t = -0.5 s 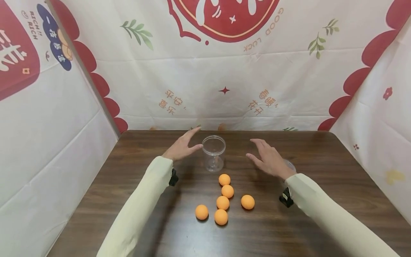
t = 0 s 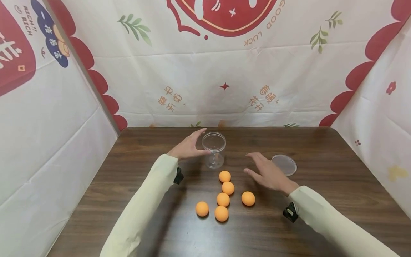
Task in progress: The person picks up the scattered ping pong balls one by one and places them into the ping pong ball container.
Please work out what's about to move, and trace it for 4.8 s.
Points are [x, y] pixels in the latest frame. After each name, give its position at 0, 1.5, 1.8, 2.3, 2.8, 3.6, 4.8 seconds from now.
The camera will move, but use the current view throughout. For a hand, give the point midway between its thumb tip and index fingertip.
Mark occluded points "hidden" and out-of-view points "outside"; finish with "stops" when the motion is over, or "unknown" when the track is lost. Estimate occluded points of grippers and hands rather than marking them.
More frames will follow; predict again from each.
orange ping pong ball: [248, 198] [249, 198] [249, 198] [249, 198] [250, 197] [237, 154] [218, 142]
right hand: [251, 162] [250, 199] [249, 199] [249, 200] [250, 198] [238, 155] [220, 142]

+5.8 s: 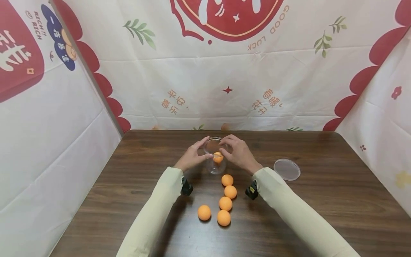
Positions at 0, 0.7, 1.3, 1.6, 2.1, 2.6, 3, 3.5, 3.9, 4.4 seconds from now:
orange ping pong ball: [231, 192] [231, 192] [231, 192] [231, 192] [230, 192] [235, 195] [236, 185] [231, 165] [230, 152] [226, 145]
right hand: [226, 148] [232, 161] [236, 184] [236, 191] [237, 194] [238, 197] [240, 187] [234, 167] [236, 154] [231, 146]

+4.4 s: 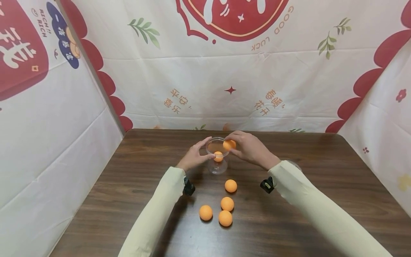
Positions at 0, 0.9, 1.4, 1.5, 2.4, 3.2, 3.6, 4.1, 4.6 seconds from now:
orange ping pong ball: [229, 145] [215, 165] stops
right hand: [234, 146] [230, 146] [231, 147] [231, 148] [233, 162] [232, 175] [230, 179] [232, 183] [232, 184]

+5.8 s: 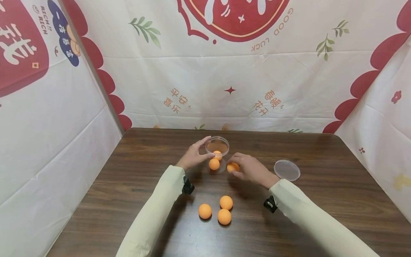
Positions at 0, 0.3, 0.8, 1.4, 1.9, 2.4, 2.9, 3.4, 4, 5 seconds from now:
orange ping pong ball: [233, 168] [234, 160] [235, 152] [230, 145] [227, 143] [225, 144] [222, 149] [222, 158] stops
right hand: [236, 169] [237, 161] [237, 153] [233, 147] [230, 145] [228, 145] [226, 147] [228, 147] [228, 149] [231, 183]

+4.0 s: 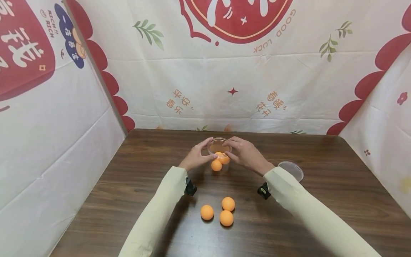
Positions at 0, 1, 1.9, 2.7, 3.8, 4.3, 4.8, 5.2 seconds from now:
orange ping pong ball: [228, 204] [228, 204] [227, 204] [229, 201] [232, 169] [231, 155] [229, 145] [226, 143]
right hand: [230, 150] [233, 184] [233, 203] [233, 202] [238, 170] [236, 156] [235, 147] [231, 144]

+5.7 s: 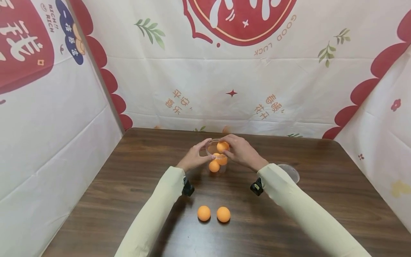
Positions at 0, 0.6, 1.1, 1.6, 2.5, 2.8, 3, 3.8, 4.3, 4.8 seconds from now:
orange ping pong ball: [223, 147] [222, 147] [223, 147] [213, 156] stops
right hand: [228, 147] [227, 148] [227, 148] [227, 148] [231, 155] [232, 165] [231, 172] [226, 206] [226, 215] [227, 214]

